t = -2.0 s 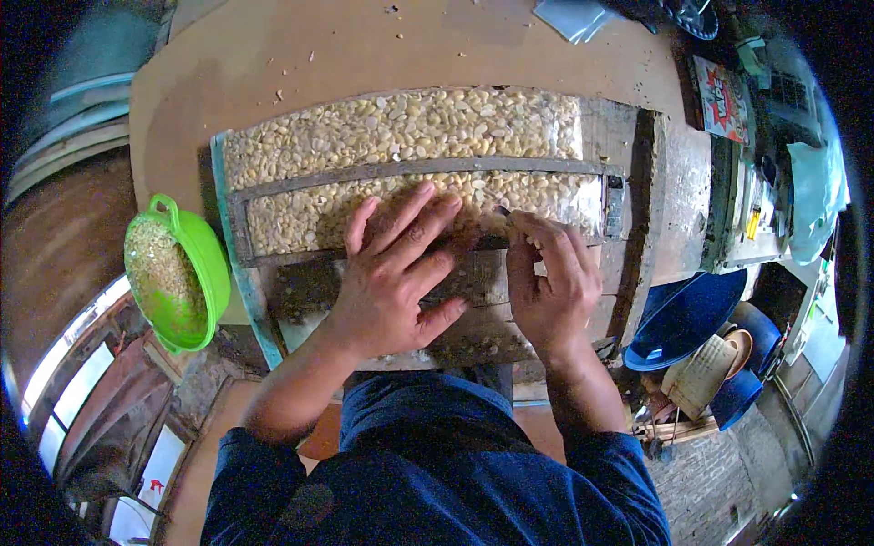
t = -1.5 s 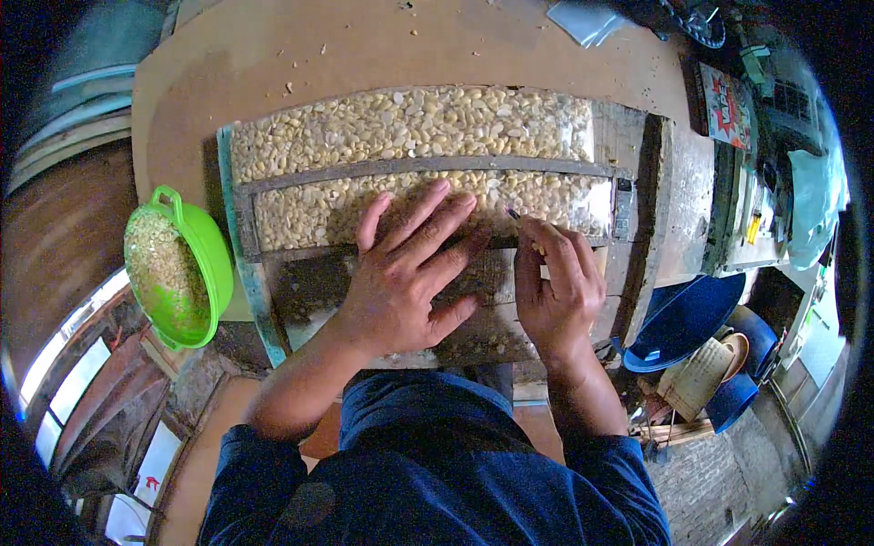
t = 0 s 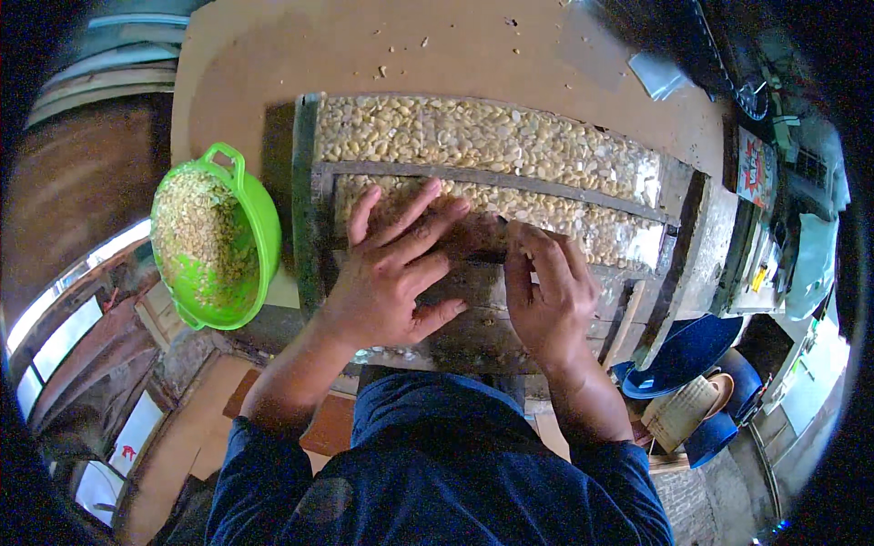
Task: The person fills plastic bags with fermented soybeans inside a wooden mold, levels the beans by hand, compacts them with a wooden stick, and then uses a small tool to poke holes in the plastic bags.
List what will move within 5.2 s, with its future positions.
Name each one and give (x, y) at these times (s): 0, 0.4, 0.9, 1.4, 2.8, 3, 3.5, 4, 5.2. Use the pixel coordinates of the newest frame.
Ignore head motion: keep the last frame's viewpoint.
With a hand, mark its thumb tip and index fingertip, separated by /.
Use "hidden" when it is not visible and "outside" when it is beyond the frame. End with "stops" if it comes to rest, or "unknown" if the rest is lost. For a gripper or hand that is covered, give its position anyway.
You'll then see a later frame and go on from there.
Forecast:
small dark poking tool: (504, 221) (506, 229) (507, 235) (513, 232) (445, 215) (436, 209) (437, 222) (462, 219) (385, 212)
left hand: (461, 301)/(439, 269) (458, 303)/(437, 269) (451, 306)/(437, 271) (439, 299)/(421, 266) (408, 292)/(390, 261) (409, 293)/(391, 261) (407, 296)/(406, 243) (417, 296)/(412, 236) (391, 299)/(387, 236)
right hand: (523, 249)/(519, 230) (524, 254)/(521, 235) (526, 257)/(521, 239) (531, 253)/(528, 238) (466, 236)/(462, 222) (459, 230)/(450, 216) (463, 240)/(452, 226) (482, 237)/(476, 223) (411, 234)/(394, 211)

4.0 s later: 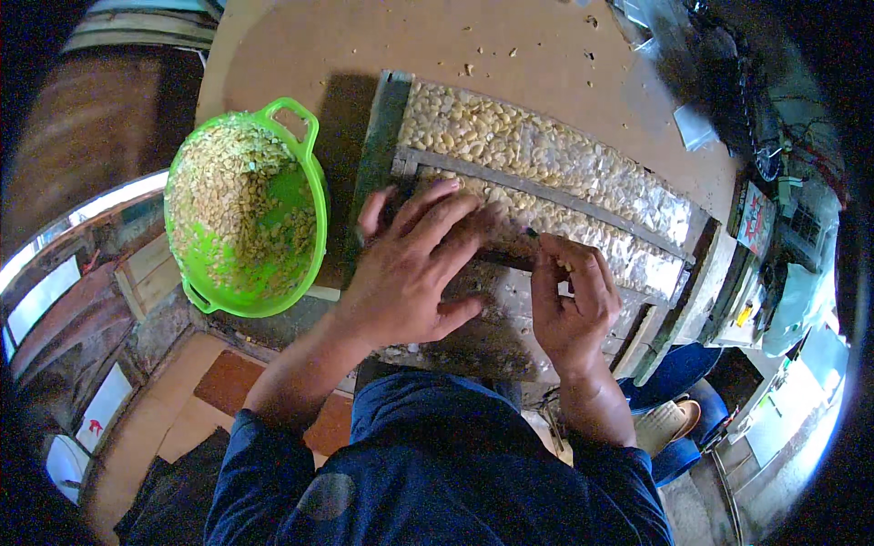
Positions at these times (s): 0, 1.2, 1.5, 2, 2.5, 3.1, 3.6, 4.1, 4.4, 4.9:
small dark poking tool: (533, 233) (461, 213) (473, 213) (472, 215) (472, 211) (468, 186) (479, 220) (457, 235) (493, 275) (493, 289)
left hand: (472, 301)/(476, 241) (448, 302)/(454, 238) (447, 301)/(452, 238) (449, 301)/(452, 238) (449, 301)/(452, 239) (450, 300)/(451, 241) (447, 298)/(452, 236) (441, 295)/(440, 234) (434, 297)/(427, 233) (452, 284)/(449, 209)
right hand: (547, 253)/(548, 240) (482, 240)/(476, 215) (498, 235)/(489, 220) (493, 233)/(486, 219) (493, 235)/(488, 218) (496, 210)/(482, 189) (505, 234)/(498, 222) (480, 265)/(473, 239) (514, 288)/(509, 279) (513, 311)/(509, 291)

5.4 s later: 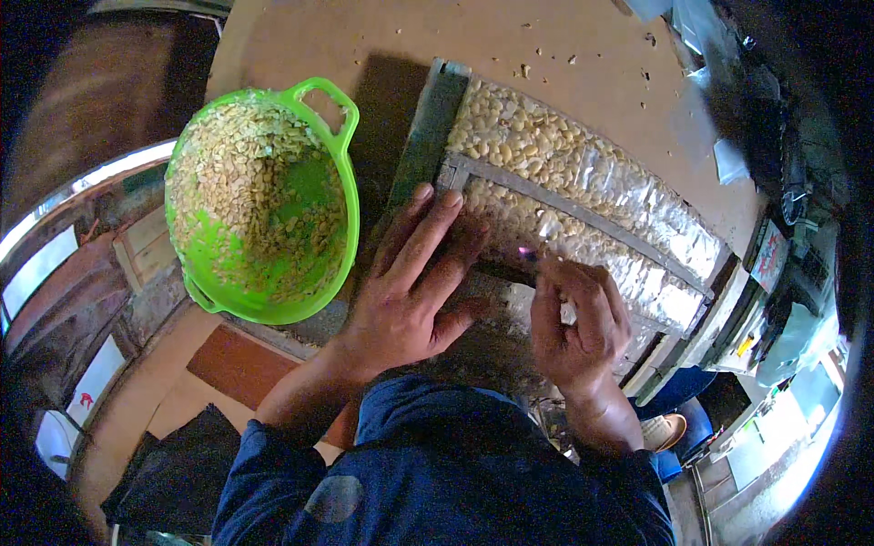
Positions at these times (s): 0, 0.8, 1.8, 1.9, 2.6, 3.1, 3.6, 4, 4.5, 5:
small dark poking tool: (530, 254) (533, 282) (571, 340) (589, 353) (624, 375) (635, 378) (646, 375) (659, 376) (663, 374) (699, 327)
left hand: (472, 307)/(478, 235) (470, 306)/(475, 233) (512, 333)/(543, 265) (527, 337)/(559, 269) (609, 353)/(653, 301) (625, 360)/(668, 309) (532, 307)/(555, 245) (539, 299)/(550, 236) (630, 304)/(657, 256) (591, 341)/(618, 299)
right hand: (541, 283)/(548, 265) (547, 310)/(552, 290) (582, 357)/(587, 352) (593, 369)/(601, 363) (622, 385)/(632, 387) (632, 386)/(643, 388) (646, 385)/(654, 385) (658, 386)/(666, 384) (662, 383)/(667, 378) (697, 340)/(698, 336)

